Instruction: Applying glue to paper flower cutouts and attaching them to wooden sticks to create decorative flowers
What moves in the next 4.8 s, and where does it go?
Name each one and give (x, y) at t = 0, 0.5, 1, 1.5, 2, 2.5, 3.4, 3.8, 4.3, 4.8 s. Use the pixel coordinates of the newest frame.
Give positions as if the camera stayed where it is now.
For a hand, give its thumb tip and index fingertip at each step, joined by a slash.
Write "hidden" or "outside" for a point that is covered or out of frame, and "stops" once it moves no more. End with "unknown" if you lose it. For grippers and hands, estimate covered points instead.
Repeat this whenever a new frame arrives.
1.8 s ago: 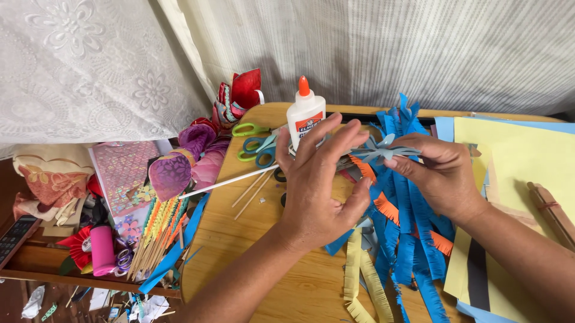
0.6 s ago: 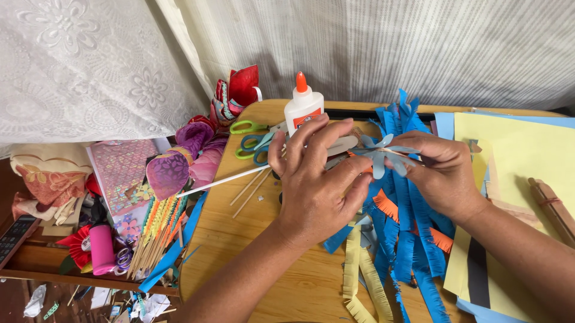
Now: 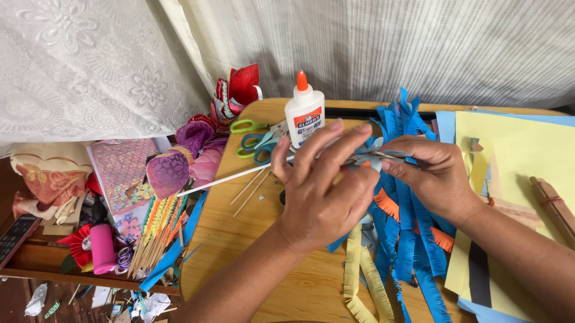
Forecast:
light blue paper flower on a wooden stick: (376, 156) (402, 144) (394, 147) (394, 148) (399, 143) (399, 146) (393, 151) (385, 156) (385, 153) (384, 149)
left hand: (369, 165)/(357, 186) (373, 191)/(372, 157) (371, 189)/(374, 157) (366, 184)/(363, 160) (364, 175)/(384, 149) (350, 180)/(382, 154) (355, 182)/(369, 147) (371, 174)/(364, 160) (373, 176)/(362, 161) (374, 174)/(362, 172)
right hand: (383, 166)/(377, 155) (402, 158)/(397, 152) (398, 160)/(389, 156) (400, 162)/(391, 161) (401, 151)/(392, 157) (404, 151)/(394, 160) (398, 158)/(394, 155) (390, 164)/(387, 163) (391, 160)/(388, 160) (389, 157)/(385, 160)

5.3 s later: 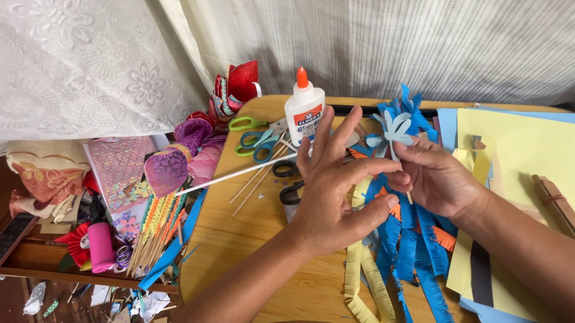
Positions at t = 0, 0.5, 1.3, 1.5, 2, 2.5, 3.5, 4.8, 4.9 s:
light blue paper flower on a wooden stick: (390, 137) (387, 142) (389, 144) (387, 144) (387, 149) (382, 155) (381, 166) (398, 144) (399, 144)
left hand: (393, 200)/(398, 172) (372, 163)/(387, 145) (375, 172)/(364, 177) (389, 173)/(378, 159) (390, 172)/(380, 153) (395, 176)/(373, 187) (400, 183)/(370, 195) (387, 176)/(372, 174) (392, 191)/(379, 188)
right hand: (397, 147)/(398, 163) (393, 152)/(391, 158) (396, 154)/(394, 158) (391, 151)/(384, 156) (390, 157)/(396, 163) (387, 162)/(397, 174) (384, 164)/(384, 169) (399, 158)/(393, 158) (400, 156)/(401, 165)

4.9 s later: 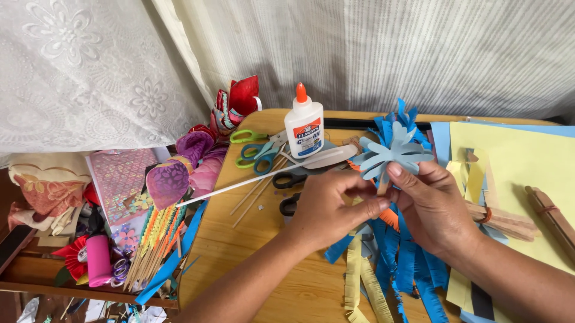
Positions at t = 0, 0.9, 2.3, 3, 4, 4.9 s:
left hand: (387, 203)/(375, 200) (384, 197)/(374, 206) (384, 204)/(370, 216) (385, 206)/(369, 218) (388, 205)/(368, 219) (387, 206)/(364, 219)
right hand: (394, 169)/(395, 177) (381, 180)/(378, 168) (387, 176)/(385, 170) (412, 159)/(409, 148) (419, 151)/(413, 144) (456, 129)/(407, 141)

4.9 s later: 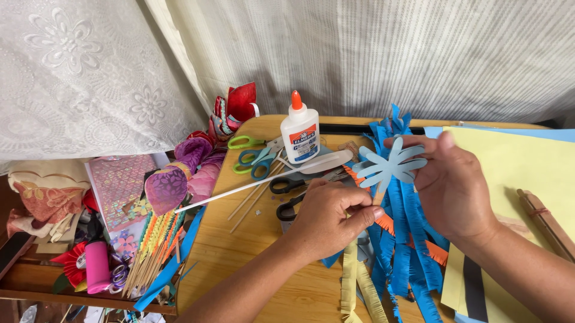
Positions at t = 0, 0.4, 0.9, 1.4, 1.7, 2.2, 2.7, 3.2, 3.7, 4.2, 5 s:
light blue paper flower on a wooden stick: (390, 167) (389, 167) (380, 160) (379, 158) (379, 159) (377, 157) (377, 156) (387, 153) (394, 156) (389, 158) (386, 158)
left hand: (382, 210)/(359, 223) (380, 209)/(360, 221) (375, 204)/(363, 214) (374, 202)/(362, 214) (374, 202)/(360, 215) (373, 201)/(360, 213) (372, 200)/(361, 212) (375, 208)/(394, 210) (374, 204)/(370, 207) (372, 202)/(367, 205) (370, 200)/(365, 204)
right hand: (446, 134)/(400, 146) (424, 144)/(401, 147) (388, 171)/(386, 160) (395, 162)/(392, 160) (396, 162)/(393, 161) (396, 162)/(393, 158) (388, 169)/(387, 161) (396, 160)/(393, 159) (455, 128)/(395, 148) (399, 161)/(400, 151) (403, 156)/(402, 150)

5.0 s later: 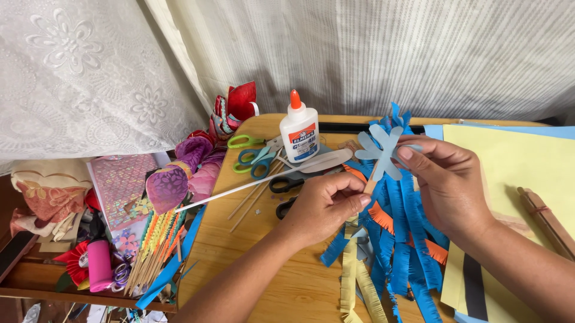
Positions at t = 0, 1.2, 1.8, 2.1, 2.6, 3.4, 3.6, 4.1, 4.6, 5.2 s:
light blue paper flower on a wooden stick: (385, 156) (387, 152) (370, 148) (371, 149) (366, 153) (365, 151) (365, 153) (374, 160) stops
left hand: (370, 199)/(364, 203) (372, 199)/(371, 203) (373, 198)/(372, 200) (375, 202)/(375, 195) (377, 202)/(375, 202) (372, 196)/(371, 196) (372, 197)/(372, 196) (372, 202)/(373, 201) (374, 204)/(375, 204) (372, 208)/(372, 209)
right hand: (402, 154)/(401, 148) (383, 172)/(393, 167) (391, 160)/(378, 165) (380, 169)/(373, 168) (375, 172)/(365, 161) (380, 170)/(374, 165) (382, 170)/(376, 164) (382, 170)/(380, 169) (385, 168)/(383, 162) (391, 161)/(389, 158)

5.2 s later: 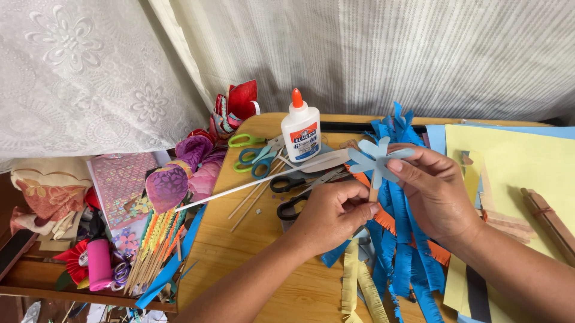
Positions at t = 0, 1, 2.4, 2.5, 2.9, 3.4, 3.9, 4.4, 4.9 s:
light blue paper flower on a wooden stick: (379, 163) (381, 163) (390, 161) (389, 161) (390, 162) (393, 167) (393, 165) (391, 163) (381, 145)
left hand: (374, 208)/(373, 210) (377, 207)/(368, 214) (379, 211)/(370, 219) (379, 211)/(372, 220) (379, 211)/(370, 220) (379, 213)/(375, 220) (378, 213)/(374, 218) (380, 210)/(388, 206) (369, 192)/(367, 189)
right hand: (393, 162)/(391, 159) (405, 155)/(402, 151) (390, 168)/(389, 154) (389, 168)/(388, 153) (392, 165)/(394, 155) (403, 156)/(404, 151) (407, 153)/(403, 151) (396, 161)/(397, 157) (387, 177)/(391, 147)

